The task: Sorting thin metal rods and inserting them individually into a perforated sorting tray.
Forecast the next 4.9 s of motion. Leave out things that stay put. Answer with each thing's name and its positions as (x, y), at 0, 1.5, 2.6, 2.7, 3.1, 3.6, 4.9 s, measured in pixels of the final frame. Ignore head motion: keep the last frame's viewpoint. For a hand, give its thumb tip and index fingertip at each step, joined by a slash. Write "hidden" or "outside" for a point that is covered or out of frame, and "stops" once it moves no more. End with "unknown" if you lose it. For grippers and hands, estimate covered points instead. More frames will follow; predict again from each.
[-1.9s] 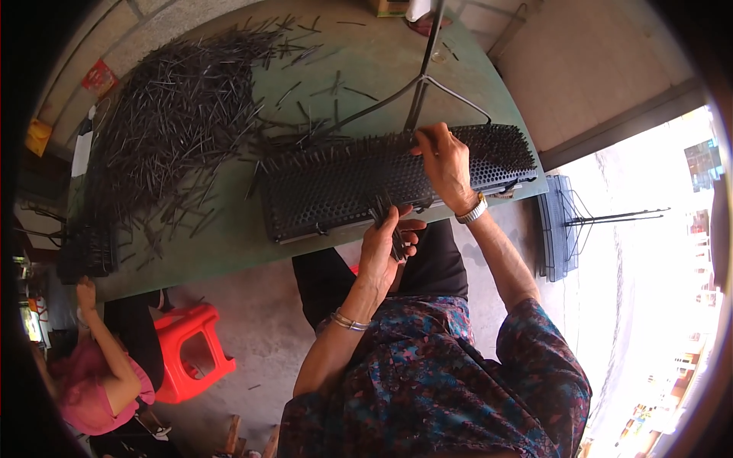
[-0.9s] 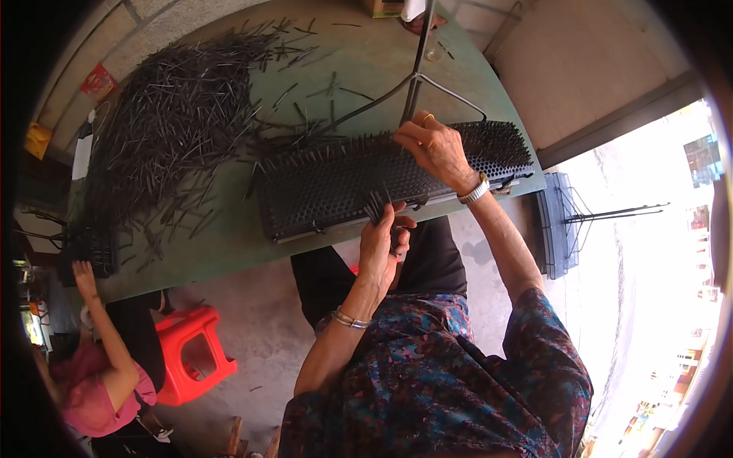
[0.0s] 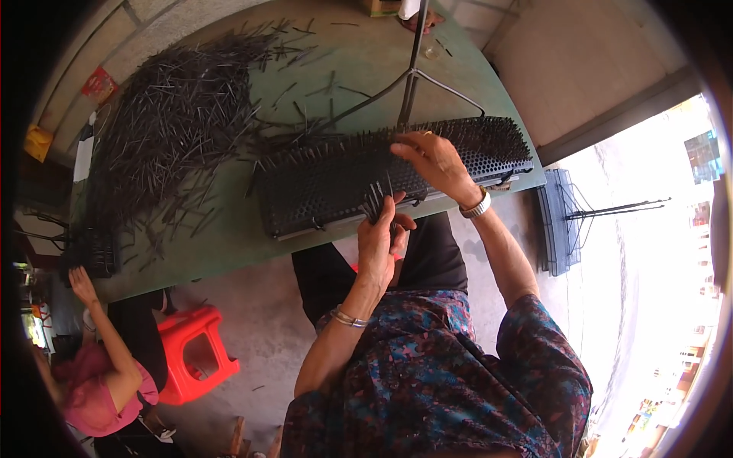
small bundle of thin dark metal rods: (383, 212) (388, 215) (395, 214) (390, 211) (393, 212) stops
left hand: (388, 197)/(403, 195) (389, 201)/(406, 205) (404, 197)/(420, 202) (398, 196)/(414, 202) (400, 200)/(416, 205) (399, 200)/(415, 206) (409, 195)/(423, 200)
right hand: (396, 148)/(400, 137) (414, 137)/(413, 129) (420, 187)/(418, 188) (432, 164)/(430, 164) (438, 132)/(443, 129) (428, 135)/(429, 130) (415, 173)/(414, 163)

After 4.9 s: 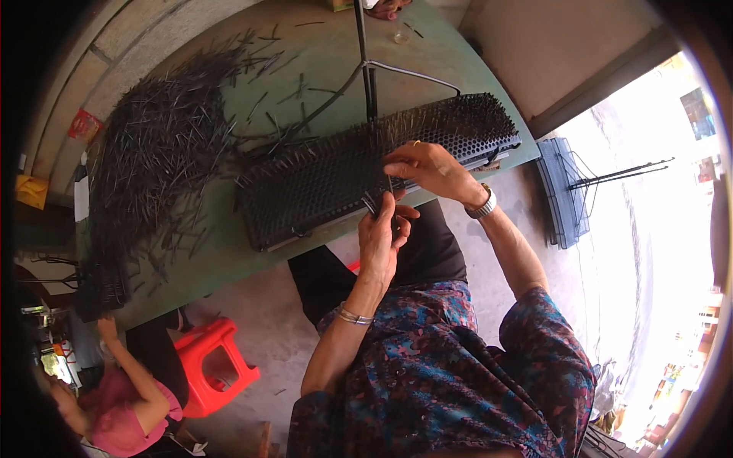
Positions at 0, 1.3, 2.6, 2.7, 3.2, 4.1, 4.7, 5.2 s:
small bundle of thin dark metal rods: (379, 210) (387, 201) (389, 195) (393, 194) (390, 192) (392, 192) stops
left hand: (387, 191)/(404, 194) (388, 191)/(405, 195) (396, 184)/(410, 185) (400, 183)/(413, 183) (394, 188)/(411, 190) stops
right hand: (391, 167)/(390, 156) (417, 104)/(417, 101) (398, 169)/(399, 161) (404, 170)/(401, 170) (435, 119)/(431, 116) (430, 107)/(427, 104) (422, 121)/(421, 114) (424, 118)/(422, 111)

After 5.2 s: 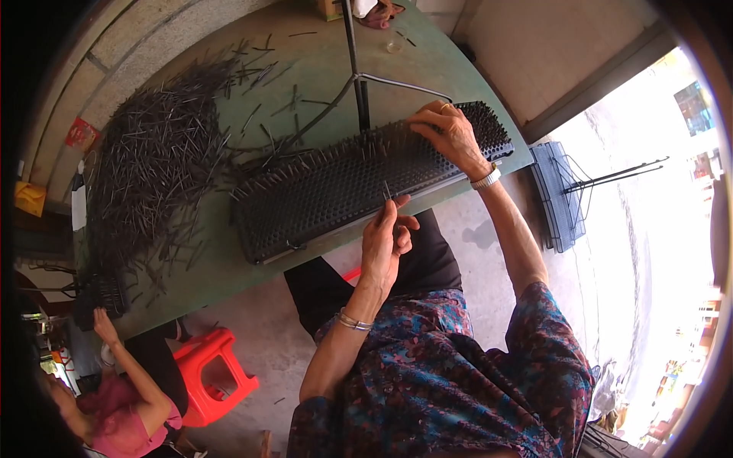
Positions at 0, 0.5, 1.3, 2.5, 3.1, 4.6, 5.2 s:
small bundle of thin dark metal rods: (388, 199) (392, 197) (419, 193) hidden hidden hidden hidden
left hand: (389, 200)/(408, 199) (392, 199)/(411, 198) (412, 201)/(428, 203) (362, 231)/(385, 233) (359, 233)/(381, 234) (196, 236)/(206, 228) (181, 183)/(195, 190)
right hand: (416, 129)/(414, 121) (412, 140)/(412, 127) (426, 177)/(424, 177) (432, 112)/(434, 107) (429, 115)/(432, 110) (243, 158)/(250, 152) (211, 134)/(230, 129)

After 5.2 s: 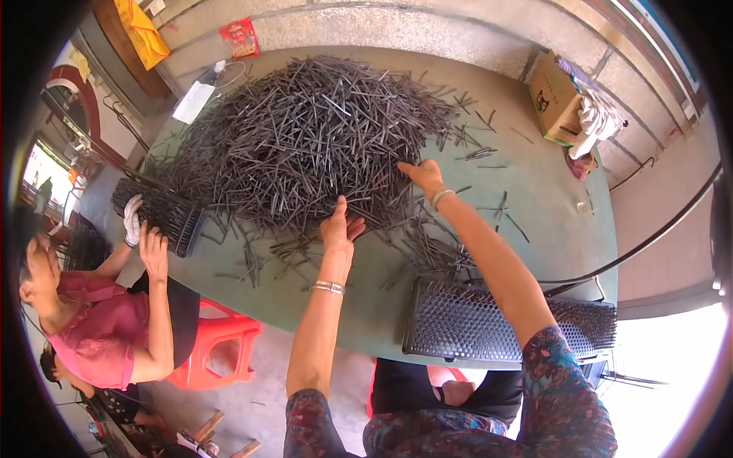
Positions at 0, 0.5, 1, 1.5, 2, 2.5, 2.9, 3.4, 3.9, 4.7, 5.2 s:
thick bundle of thin dark metal rods: hidden (381, 196) (410, 228) (416, 232) (407, 222) (408, 209) (417, 206) (413, 219) (398, 232) (376, 234) (373, 241)
left hand: (341, 195)/(347, 209) (369, 184)/(369, 194) (413, 234)/(412, 239) (398, 222)/(400, 233) (396, 192)/(408, 197) (393, 175)/(399, 181) (394, 173)/(404, 177) (392, 184)/(405, 192) (389, 201)/(390, 199) (396, 237)/(378, 226) (392, 242)/(393, 238)
right hand: (395, 168)/(412, 175) (373, 175)/(391, 180) (425, 220)/(428, 216) (420, 207)/(430, 206) (405, 204)/(407, 208) (434, 207)/(432, 198) (444, 214)/(448, 222) (436, 178)/(440, 186) (392, 218)/(403, 189) (360, 209)/(368, 207) (407, 149)/(399, 167)

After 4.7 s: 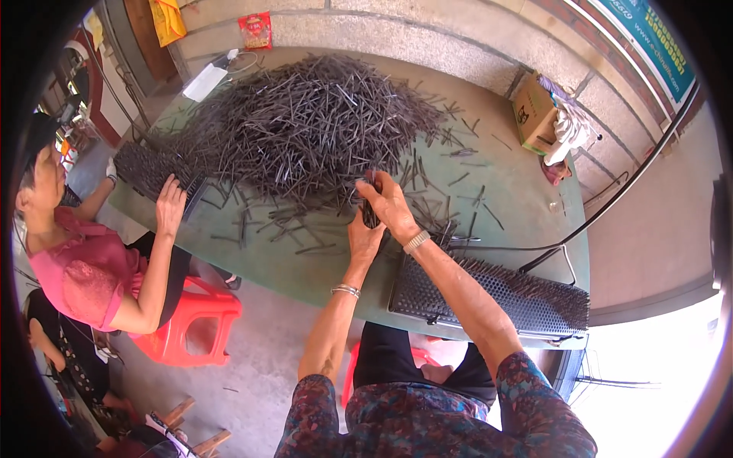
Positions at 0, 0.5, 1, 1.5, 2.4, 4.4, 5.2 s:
thick bundle of thin dark metal rods: (371, 206) (366, 215) (351, 206) (352, 220) (344, 232) (491, 343) (506, 349)
left hand: (388, 212)/(371, 202) (384, 216)/(384, 214) (371, 207)/(362, 197) (368, 226)/(354, 213) (340, 213)/(343, 214) (505, 339)/(502, 338) (520, 346)/(516, 345)
right hand: (361, 179)/(367, 181) (406, 133)/(397, 149) (353, 182)/(360, 180) (343, 215)/(347, 203) (389, 206)/(384, 198) (554, 338)/(546, 336) (571, 302)/(570, 300)

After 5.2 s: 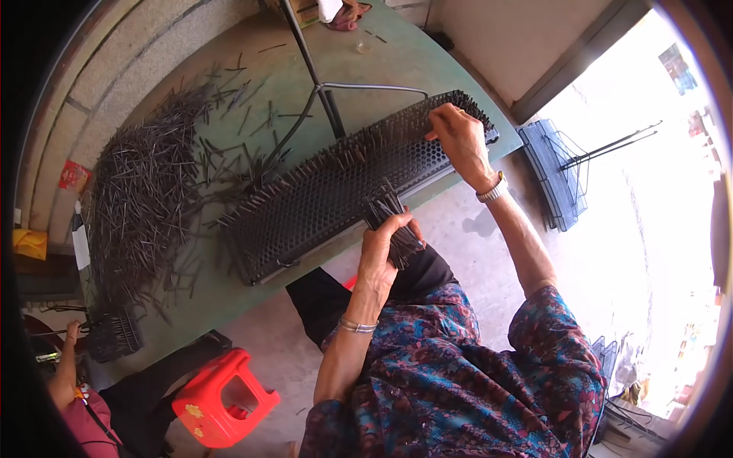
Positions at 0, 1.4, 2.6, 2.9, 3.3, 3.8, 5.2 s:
thick bundle of thin dark metal rods: (394, 226) (406, 217) (413, 219) stops
left hand: (405, 212)/(407, 212) (425, 214)/(418, 209) (430, 209)/(431, 210) (425, 200)/(428, 206) stops
right hand: (434, 117)/(435, 116) (406, 174)/(403, 172) (471, 118)/(471, 117) (465, 119)/(466, 116) (460, 120)/(460, 121) (445, 129)/(445, 121) (481, 124)/(483, 124)

